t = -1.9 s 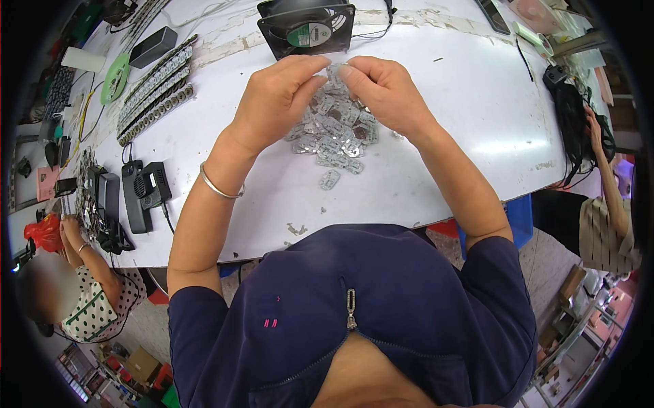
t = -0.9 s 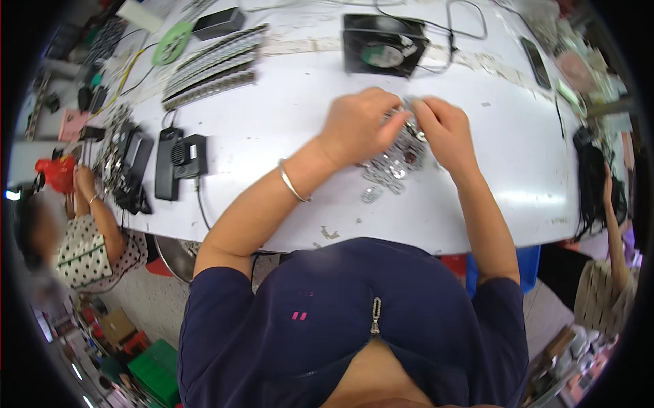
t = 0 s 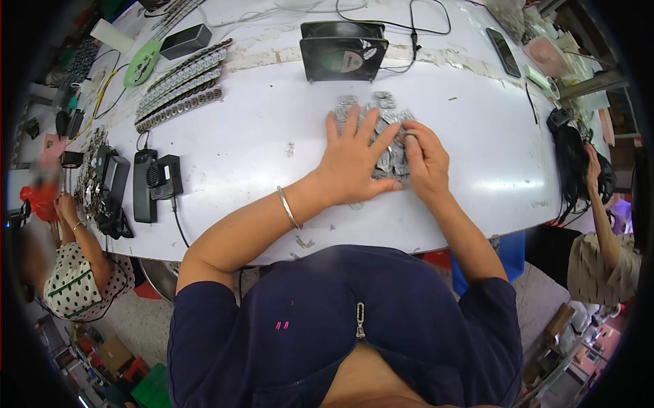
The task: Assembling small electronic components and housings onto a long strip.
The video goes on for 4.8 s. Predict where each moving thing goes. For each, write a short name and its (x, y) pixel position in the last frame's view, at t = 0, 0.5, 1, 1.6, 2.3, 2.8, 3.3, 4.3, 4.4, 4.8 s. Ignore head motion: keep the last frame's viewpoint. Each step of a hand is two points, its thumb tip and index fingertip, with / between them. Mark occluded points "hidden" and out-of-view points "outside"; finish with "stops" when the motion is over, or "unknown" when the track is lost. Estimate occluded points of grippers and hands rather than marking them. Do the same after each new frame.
long strip of small circuit boards: (179, 107) (179, 107) (176, 111) (192, 95) (287, 122) (300, 149) (335, 155) (285, 164) (286, 160) (295, 164)
heap of small circuit boards: (388, 145) (389, 148) (375, 139) stops
silver coin cell battery: hidden hidden (423, 98) (421, 96) (395, 195) (379, 182) (407, 141) (370, 146) (368, 141) (356, 120)
left hand: (391, 185)/(393, 126) (386, 162)/(379, 115) (202, 106)/(199, 93) (237, 85)/(232, 72) (225, 74)/(225, 73) (243, 121)/(226, 102) (328, 159)/(340, 146) (339, 161)/(330, 163) (340, 157)/(331, 159) (336, 142)/(329, 156)
right hand: (409, 142)/(403, 134) (391, 102)/(386, 95) (426, 100)/(419, 99) (423, 100)/(417, 99) (399, 200)/(389, 206) (380, 187)/(377, 182) (401, 150)/(395, 143) (370, 156)/(371, 167) (368, 149)/(376, 164) (353, 128)/(355, 144)

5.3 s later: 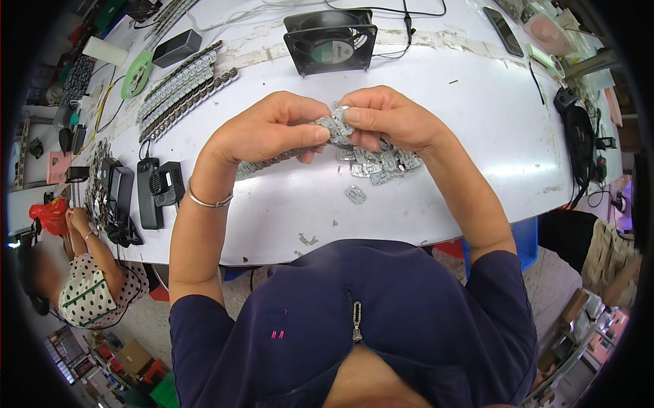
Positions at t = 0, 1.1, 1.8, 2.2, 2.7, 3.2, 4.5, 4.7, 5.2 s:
long strip of small circuit boards: (286, 155) (251, 114) (242, 125) (241, 127) (241, 127) (240, 131) stops
silver coin cell battery: (342, 109) (326, 69) (319, 75) (316, 81) (316, 81) (314, 74) stops
small LED circuit board: (338, 120) (322, 77) (312, 76) (309, 83) (309, 85) (308, 79) stops
left hand: (328, 135)/(327, 145) (310, 84)/(312, 69) (301, 92)/(300, 75) (299, 94)/(298, 76) (299, 90)/(300, 79) (300, 99)/(301, 78) (298, 93)/(295, 76) stops
right hand: (345, 112)/(339, 131) (329, 78)/(328, 86) (316, 72)/(319, 85) (315, 76)/(312, 85) (316, 79)/(313, 88) (321, 82)/(320, 80) (311, 73)/(313, 82) (312, 72)/(314, 82) (312, 81)/(313, 88)

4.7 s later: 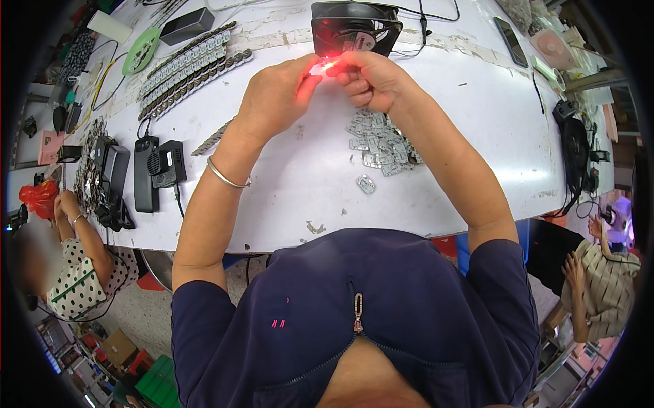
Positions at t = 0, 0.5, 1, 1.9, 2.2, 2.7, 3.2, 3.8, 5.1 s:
long strip of small circuit boards: (250, 110) (249, 112) (263, 128) (260, 123) (262, 124) (265, 147) (280, 156) (283, 154) (278, 127)
silver coin cell battery: (330, 64) (332, 61) (346, 104) (338, 90) (341, 89) (361, 126) (350, 135) (360, 127) (363, 104)
small LED circuit board: (325, 67) (327, 66) (339, 108) (333, 95) (336, 94) (342, 132) (348, 171) stops
small LED circuit board: hidden hidden hidden hidden hidden hidden hidden (354, 134) (359, 103)
left hand: (318, 79)/(317, 62) (317, 78)/(318, 62) (325, 116)/(325, 106) (319, 108)/(320, 92) (320, 108)/(324, 92) (331, 152)/(343, 127) (350, 162)/(367, 111) (341, 146)/(332, 145) (334, 115)/(340, 96)
right hand: (333, 60)/(334, 69) (332, 68)/(332, 75) (349, 110)/(348, 114) (340, 95)/(350, 111) (340, 93)/(348, 112) (365, 134)/(365, 134) (354, 144)/(355, 148) (361, 137)/(369, 142) (361, 111)/(376, 131)

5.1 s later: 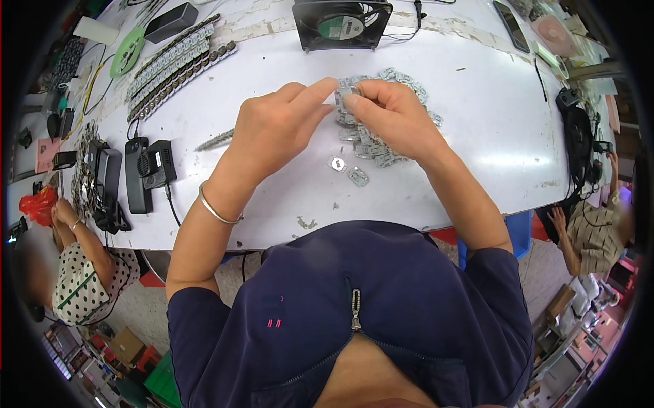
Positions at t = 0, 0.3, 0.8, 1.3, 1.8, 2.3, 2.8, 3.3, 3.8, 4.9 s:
long strip of small circuit boards: (261, 122) (253, 113) (254, 117) (256, 112) (249, 116) (234, 86) (260, 67) (279, 74) (316, 99) (322, 101)
silver coin cell battery: (350, 93) (335, 84) (332, 80) (335, 81) (335, 91) (377, 99) (417, 113) (359, 83) (340, 61) (348, 61)
small LED circuit board: (344, 93) (329, 89) (327, 86) (329, 88) (332, 94) (315, 126) stops
left hand: (319, 106)/(324, 86) (310, 93)/(314, 77) (302, 95)/(306, 85) (303, 91)/(308, 81) (298, 93)/(305, 84) (277, 75)/(280, 58) (189, 71)/(190, 63) (221, 100)/(211, 91) (291, 142)/(285, 136) (298, 138)/(290, 136)
right hand: (348, 101)/(365, 120) (337, 91)/(351, 108) (330, 84)/(352, 101) (334, 86)/(347, 104) (337, 96)/(350, 107) (379, 108)/(376, 103) (416, 120)/(410, 114) (364, 85)/(341, 92) (341, 61)/(330, 69) (352, 59)/(340, 69)

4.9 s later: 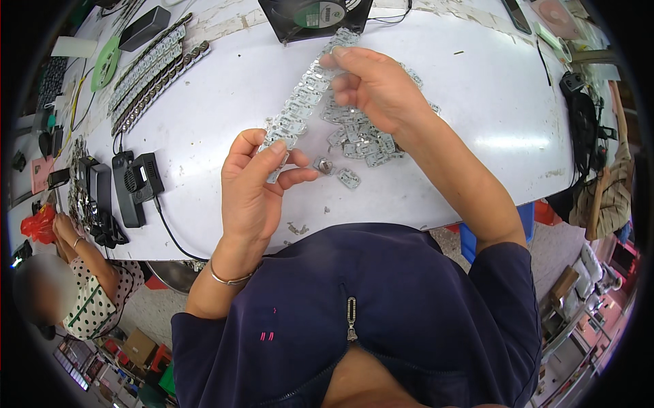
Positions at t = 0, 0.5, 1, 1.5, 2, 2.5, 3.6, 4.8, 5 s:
long strip of small circuit boards: (305, 99) (301, 95) (295, 95) (297, 93) (292, 89) (287, 93) (287, 84) (291, 86) (293, 92)
right hand: (336, 48)/(324, 60) (337, 46)/(321, 58) (330, 44)/(314, 57) (340, 45)/(323, 54) (339, 39)/(322, 47) (339, 44)/(320, 53) (330, 39)/(317, 44) (334, 37)/(317, 47) (342, 42)/(322, 52)

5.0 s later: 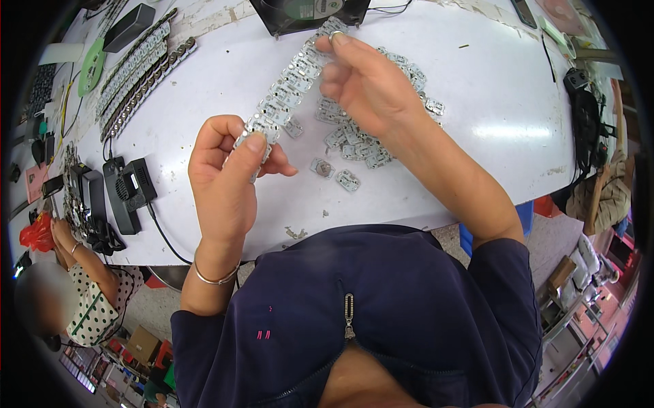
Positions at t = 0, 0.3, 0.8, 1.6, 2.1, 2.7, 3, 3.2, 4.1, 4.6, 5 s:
long strip of small circuit boards: (286, 92) (305, 106) (283, 94) (300, 98) (317, 128) (294, 187) (287, 182) (282, 186) (289, 177) (307, 140) (293, 113)
silver coin cell battery: (335, 37) (356, 53) (324, 42) (350, 48) (349, 113) (309, 183) (296, 191) (293, 189) (328, 127) (338, 74) (326, 54)
small circuit board edge scrap: hidden hidden hidden hidden hidden (331, 116) (299, 91) (57, 87) hidden hidden hidden
left hand: (256, 137)/(248, 134) (269, 160)/(256, 155) (249, 138)/(243, 140) (264, 148)/(250, 146) (230, 144)/(229, 125) (333, 130)/(341, 99) (268, 89)/(282, 81) (79, 82)/(96, 66) (272, 66)/(286, 66) (287, 103)/(324, 129) (273, 93)/(314, 113)
right hand: (339, 35)/(317, 46) (361, 51)/(335, 64) (325, 41)/(308, 52) (357, 44)/(331, 55) (348, 119)/(327, 125) (304, 193)/(297, 183) (300, 202)/(288, 199) (293, 199)/(282, 197) (339, 127)/(312, 139) (343, 74)/(321, 91) (330, 53)/(314, 67)

